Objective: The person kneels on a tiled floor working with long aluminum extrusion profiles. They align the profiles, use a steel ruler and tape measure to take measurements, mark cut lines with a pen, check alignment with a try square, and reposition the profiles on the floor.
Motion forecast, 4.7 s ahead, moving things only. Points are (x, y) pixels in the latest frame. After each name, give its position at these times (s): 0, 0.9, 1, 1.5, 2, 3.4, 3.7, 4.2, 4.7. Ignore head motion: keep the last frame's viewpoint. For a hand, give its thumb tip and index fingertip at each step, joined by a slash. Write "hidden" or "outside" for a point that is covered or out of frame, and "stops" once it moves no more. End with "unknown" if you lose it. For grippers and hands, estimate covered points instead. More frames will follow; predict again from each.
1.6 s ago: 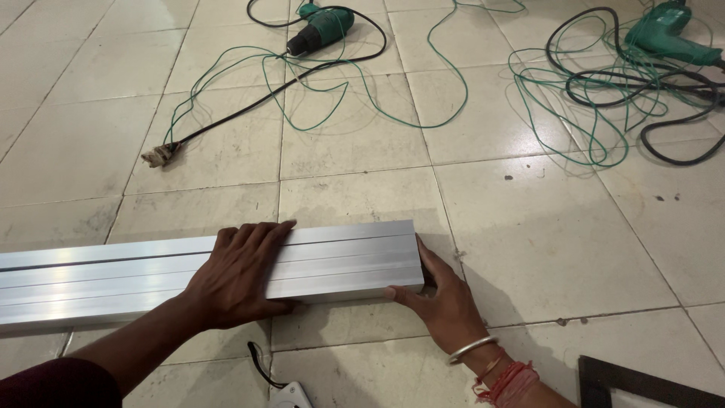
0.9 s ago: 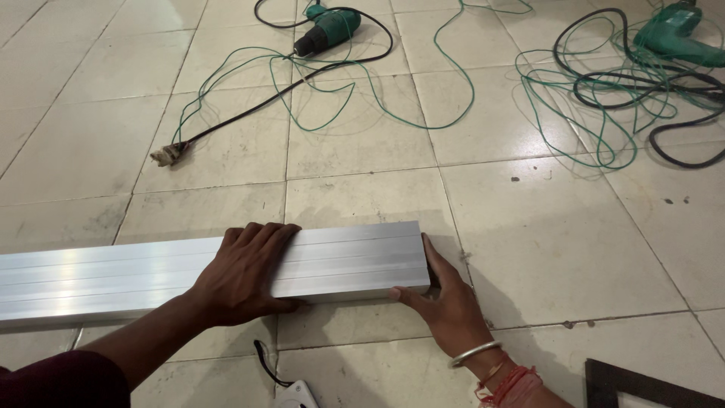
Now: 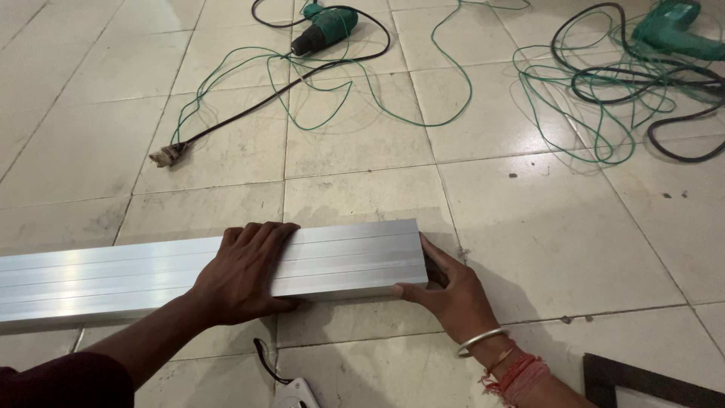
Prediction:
bundle of long silver aluminum profiles: (213, 274) (207, 275) (205, 275) (211, 274) (210, 273) (178, 269) (207, 264) (283, 256) (292, 255)
left hand: (302, 306)/(293, 223) (306, 304)/(293, 222) (305, 306)/(293, 224) (308, 304)/(295, 224) (308, 301)/(296, 221) (76, 312)/(109, 244) (132, 308)/(165, 240) (263, 299)/(279, 233) (280, 294)/(290, 232)
right hand: (393, 293)/(417, 231) (395, 293)/(419, 247) (396, 295)/(418, 251) (395, 309)/(431, 260) (389, 308)/(446, 230) (359, 296)/(355, 221) (416, 282)/(405, 206) (551, 274)/(534, 202) (350, 297)/(335, 215)

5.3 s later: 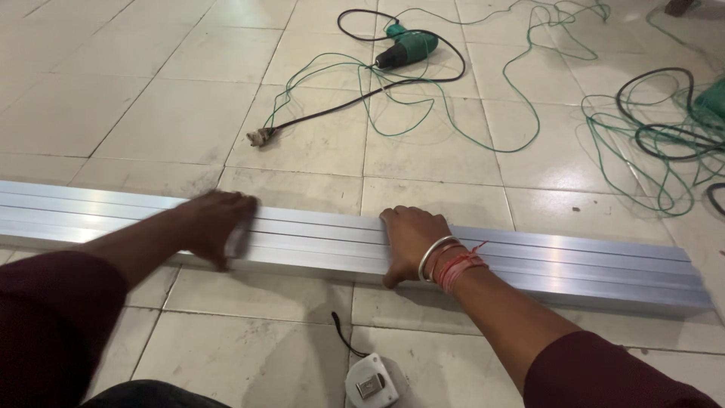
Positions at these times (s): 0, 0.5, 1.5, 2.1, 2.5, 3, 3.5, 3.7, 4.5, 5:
bundle of long silver aluminum profiles: (334, 244) (371, 246) (402, 257) (392, 258) (388, 253) (381, 254) (371, 255) (364, 254) (359, 256) (376, 260)
left hand: (227, 272)/(248, 223) (240, 270)/(262, 219) (417, 295)/(424, 239) (425, 303)/(433, 224) (424, 298)/(432, 223) (403, 302)/(423, 220) (299, 291)/(302, 210) (296, 294)/(305, 211) (297, 289)/(304, 220) (361, 297)/(366, 227)
right hand: (389, 286)/(390, 228) (447, 286)/(440, 228) (477, 312)/(467, 219) (440, 326)/(458, 221) (448, 307)/(453, 219) (463, 304)/(456, 233) (459, 302)/(454, 229) (461, 304)/(457, 230) (490, 308)/(482, 236) (552, 322)/(539, 248)

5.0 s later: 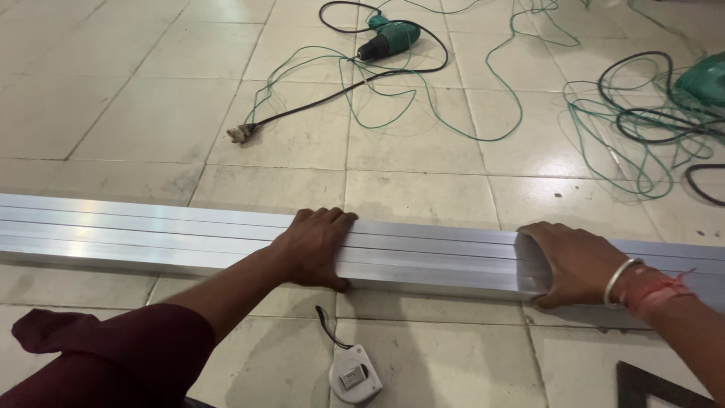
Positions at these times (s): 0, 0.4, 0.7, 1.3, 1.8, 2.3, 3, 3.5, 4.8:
bundle of long silver aluminum profiles: (362, 252) (371, 252) (360, 252) (358, 253) (339, 252) (348, 253) stops
steel try square with dark handle: (657, 386) (657, 386) (638, 382) (693, 358) (392, 245) (389, 257) stops
left hand: (348, 290)/(352, 220) (378, 284)/(376, 219) (383, 282)/(380, 217) (386, 283)/(383, 218) (385, 286)/(380, 220) (377, 288)/(373, 223) (373, 293)/(389, 252) stops
right hand: (537, 305)/(523, 233) (540, 306)/(528, 227) (618, 371)/(651, 336) (639, 353)/(668, 339) (422, 302)/(419, 262) (413, 313)/(409, 277) (417, 319)/(414, 282) (446, 321)/(455, 284) (435, 317)/(446, 291)

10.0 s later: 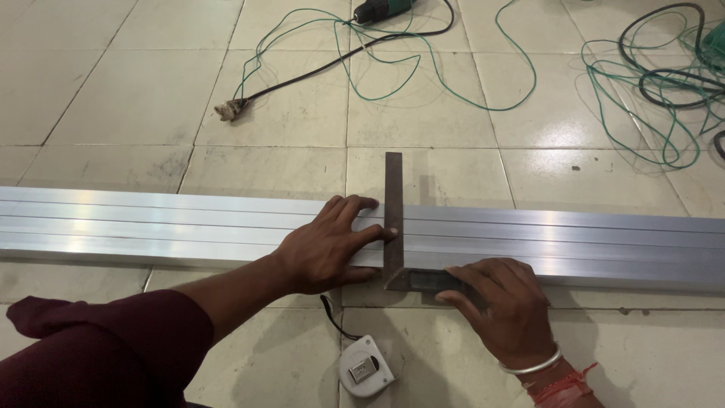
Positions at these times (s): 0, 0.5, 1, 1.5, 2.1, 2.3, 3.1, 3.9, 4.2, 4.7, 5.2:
bundle of long silver aluminum profiles: (362, 237) (352, 237) (348, 236) (352, 235) (356, 235) (360, 233) (341, 233) stops
slim marking pen: hidden hidden hidden hidden hidden hidden (442, 211) (428, 213) (431, 234) (434, 254) (516, 226)
right hand: (441, 297)/(455, 269) (442, 297)/(455, 266) (451, 298)/(459, 265) (451, 298)/(460, 266) (518, 326)/(531, 305) (578, 393)/(580, 398) (433, 210)/(436, 197) (417, 212)/(421, 202) (416, 232)/(422, 227) (417, 255)/(420, 249) (513, 223)/(499, 229)

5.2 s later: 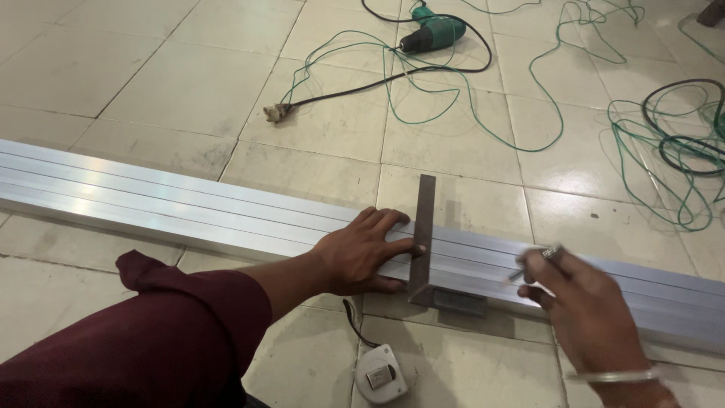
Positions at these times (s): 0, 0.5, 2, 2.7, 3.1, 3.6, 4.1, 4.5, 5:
bundle of long silver aluminum profiles: (362, 246) (371, 248) (388, 248) (393, 250) stops
steel try square with dark handle: (421, 257) (418, 257) (432, 256) (433, 258) (436, 259) (443, 261) stops
slim marking pen: (535, 264) (443, 311) (462, 317) (507, 323) (510, 327) (519, 329) (524, 331) stops
left hand: (400, 290)/(418, 249) (396, 292)/(416, 247) (405, 286)/(433, 237) (413, 287)/(432, 248) (413, 289)/(437, 247) (416, 291)/(442, 254) stops
right hand: (532, 261)/(517, 265) (428, 317)/(427, 275) (446, 316)/(440, 279) (476, 317)/(482, 288) (478, 322)/(485, 292) (487, 323)/(495, 297) (491, 323)/(499, 296) stops

